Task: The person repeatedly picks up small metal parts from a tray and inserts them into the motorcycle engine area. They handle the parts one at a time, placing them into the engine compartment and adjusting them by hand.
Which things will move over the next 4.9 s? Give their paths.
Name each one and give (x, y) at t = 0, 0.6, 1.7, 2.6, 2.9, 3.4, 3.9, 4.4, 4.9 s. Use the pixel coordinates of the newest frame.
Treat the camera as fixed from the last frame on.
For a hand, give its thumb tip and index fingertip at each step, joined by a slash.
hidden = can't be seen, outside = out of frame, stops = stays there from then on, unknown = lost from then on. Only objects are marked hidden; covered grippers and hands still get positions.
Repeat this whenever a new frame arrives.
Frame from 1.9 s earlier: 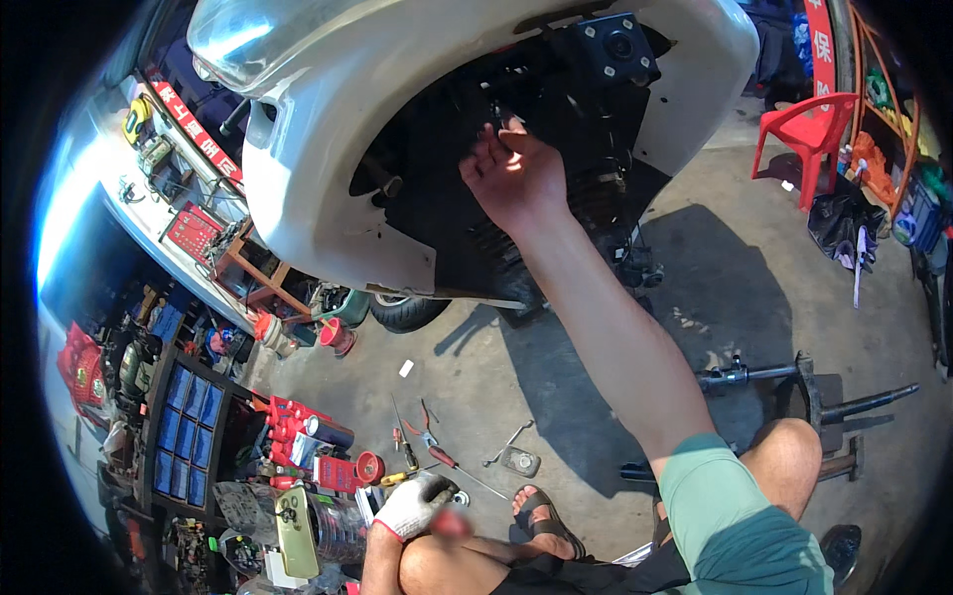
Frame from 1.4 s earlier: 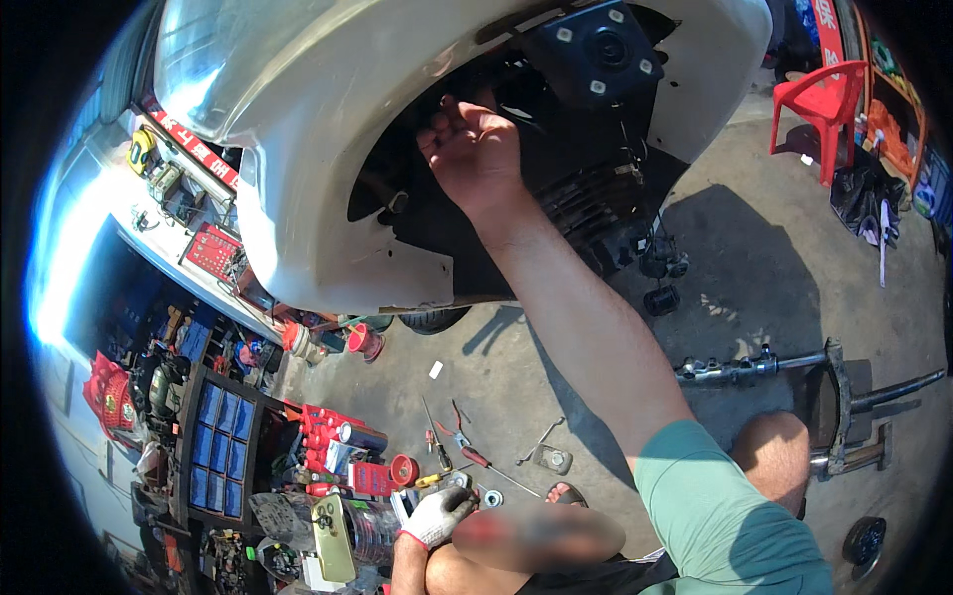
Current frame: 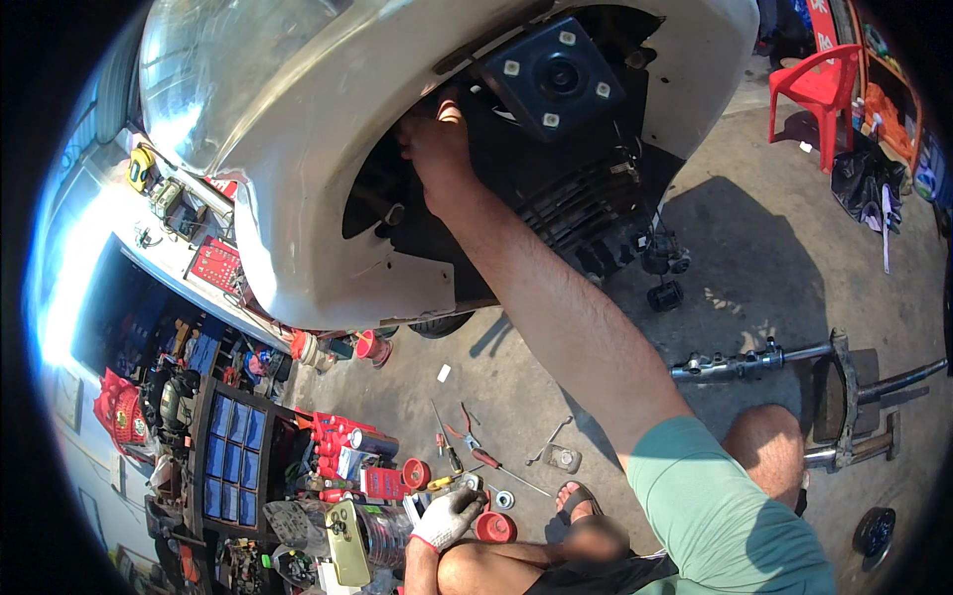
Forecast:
right hand: (400, 122)/(423, 90) (431, 145)/(451, 94) (470, 120)/(461, 89) (449, 122)/(455, 95) (444, 137)/(459, 93) (448, 142)/(454, 91) (445, 145)/(447, 95) (453, 146)/(456, 99) (449, 145)/(456, 98)

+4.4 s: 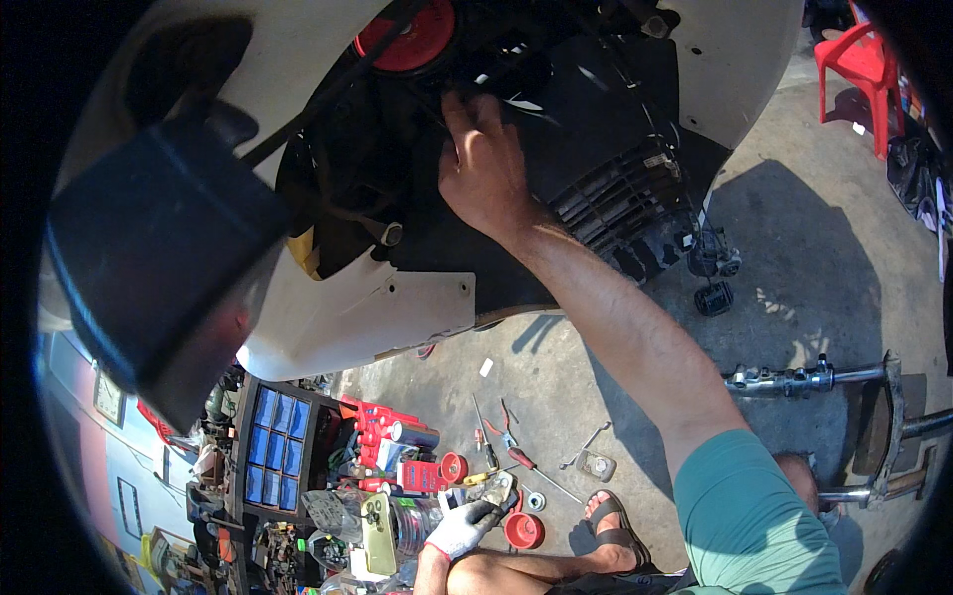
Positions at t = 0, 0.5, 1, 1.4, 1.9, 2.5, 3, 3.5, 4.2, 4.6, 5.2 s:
right hand: (456, 149)/(452, 96) (452, 148)/(451, 95) (448, 146)/(450, 93) (446, 153)/(444, 96) (443, 149)/(449, 94) (439, 147)/(444, 97) (428, 158)/(434, 103) (439, 148)/(439, 92) (445, 142)/(445, 91) (442, 146)/(441, 97) (436, 156)/(436, 101)

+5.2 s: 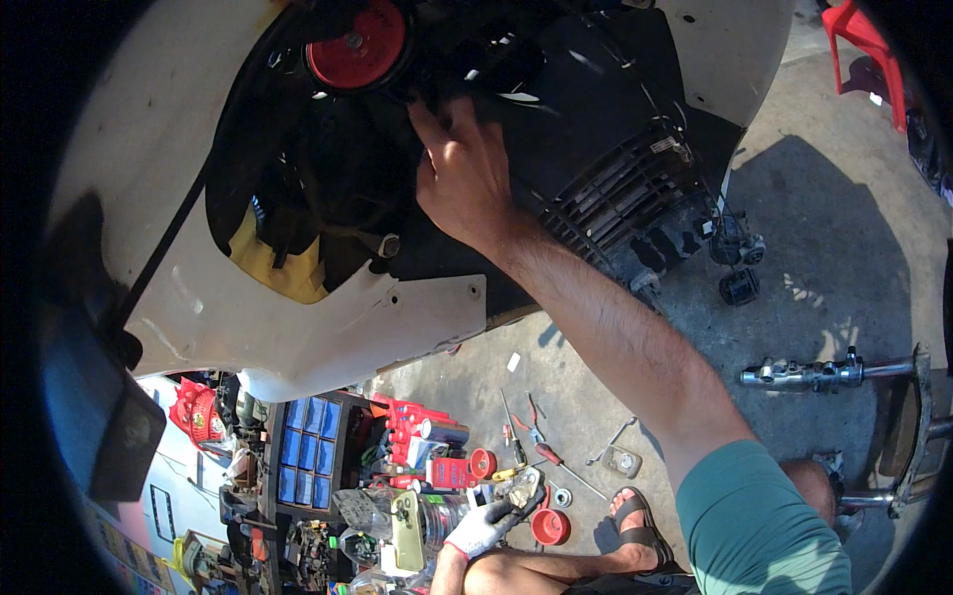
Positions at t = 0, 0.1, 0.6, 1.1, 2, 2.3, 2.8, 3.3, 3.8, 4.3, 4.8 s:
right hand: (427, 161)/(419, 106) (430, 162)/(423, 107) (434, 157)/(429, 102) (442, 143)/(429, 91) (434, 152)/(425, 97) (424, 157)/(419, 104) (418, 163)/(426, 107) (405, 158)/(413, 113) (377, 157)/(387, 109) (435, 149)/(434, 98) (420, 128)/(404, 89)

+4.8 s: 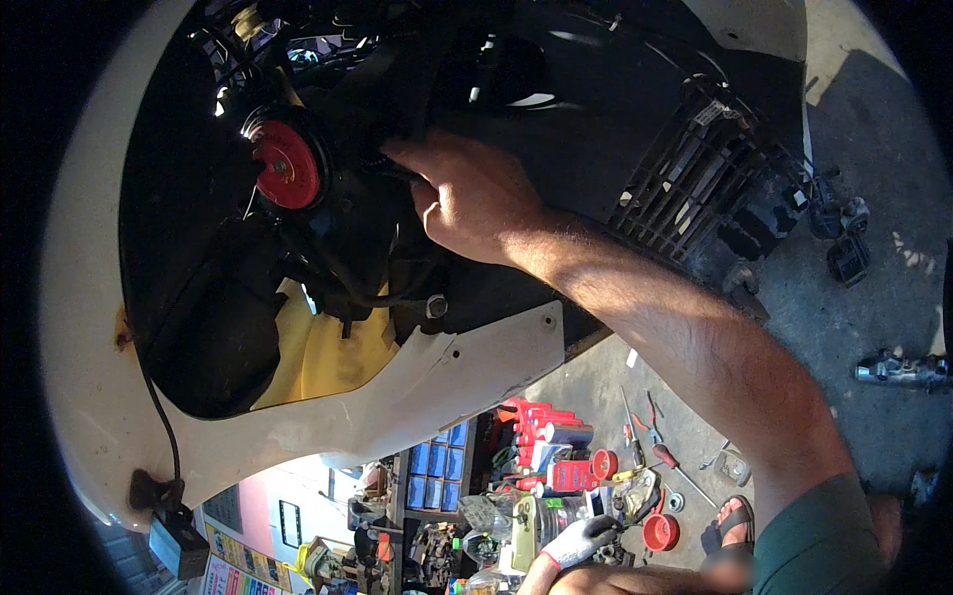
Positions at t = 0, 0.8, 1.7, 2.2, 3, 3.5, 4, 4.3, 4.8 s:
right hand: (423, 183)/(390, 149) (428, 219)/(390, 167) (404, 239)/(389, 176) (386, 245)/(373, 175) (424, 228)/(412, 168) (578, 348)/(558, 304) (743, 440)/(730, 418) (778, 445)/(769, 425) (796, 454)/(792, 433)

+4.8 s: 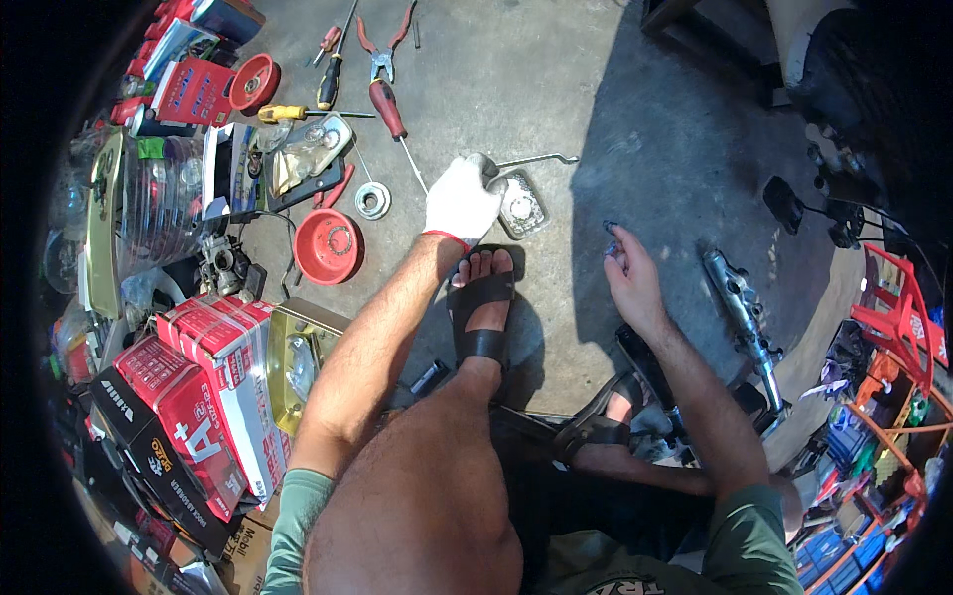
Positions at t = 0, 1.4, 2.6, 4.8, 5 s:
left hand: (501, 182)/(488, 173) (499, 203)/(494, 195) (502, 205)/(495, 196) (433, 294)/(419, 247) (346, 264)/(339, 224)
right hand: (609, 259)/(611, 229) (534, 244)/(538, 211) (526, 242)/(529, 215) unknown

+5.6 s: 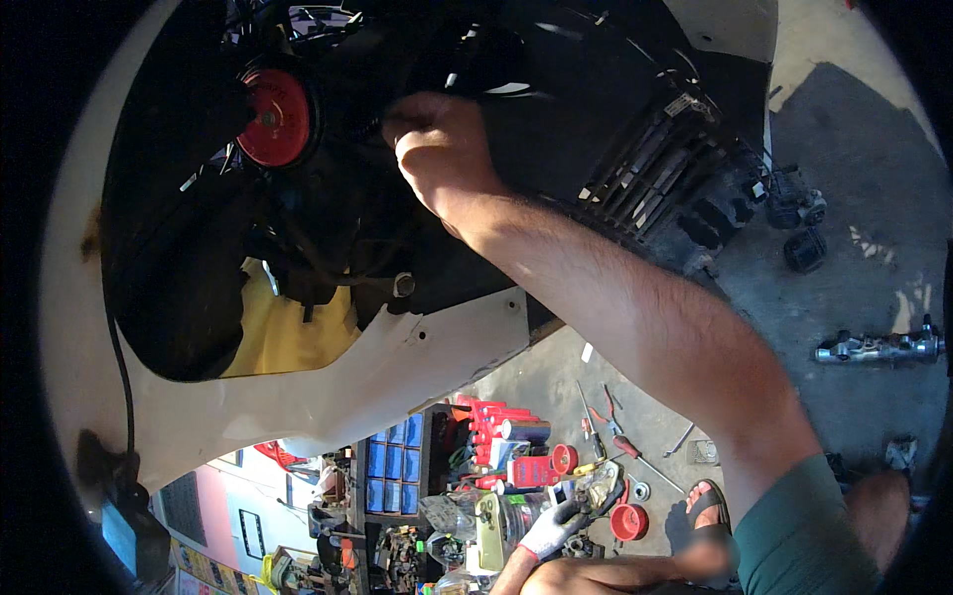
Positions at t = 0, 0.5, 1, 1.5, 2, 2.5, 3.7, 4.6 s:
clump of small greased ball bearings: (380, 122) (363, 119) (355, 113) (349, 116) (353, 120) (350, 123) hidden hidden
right hand: (395, 135)/(376, 128) (379, 129)/(367, 117) (359, 127)/(355, 121) (359, 129)/(351, 124) (367, 133)/(358, 122) (375, 150)/(359, 129) (379, 159)/(359, 128) (393, 170)/(369, 125)

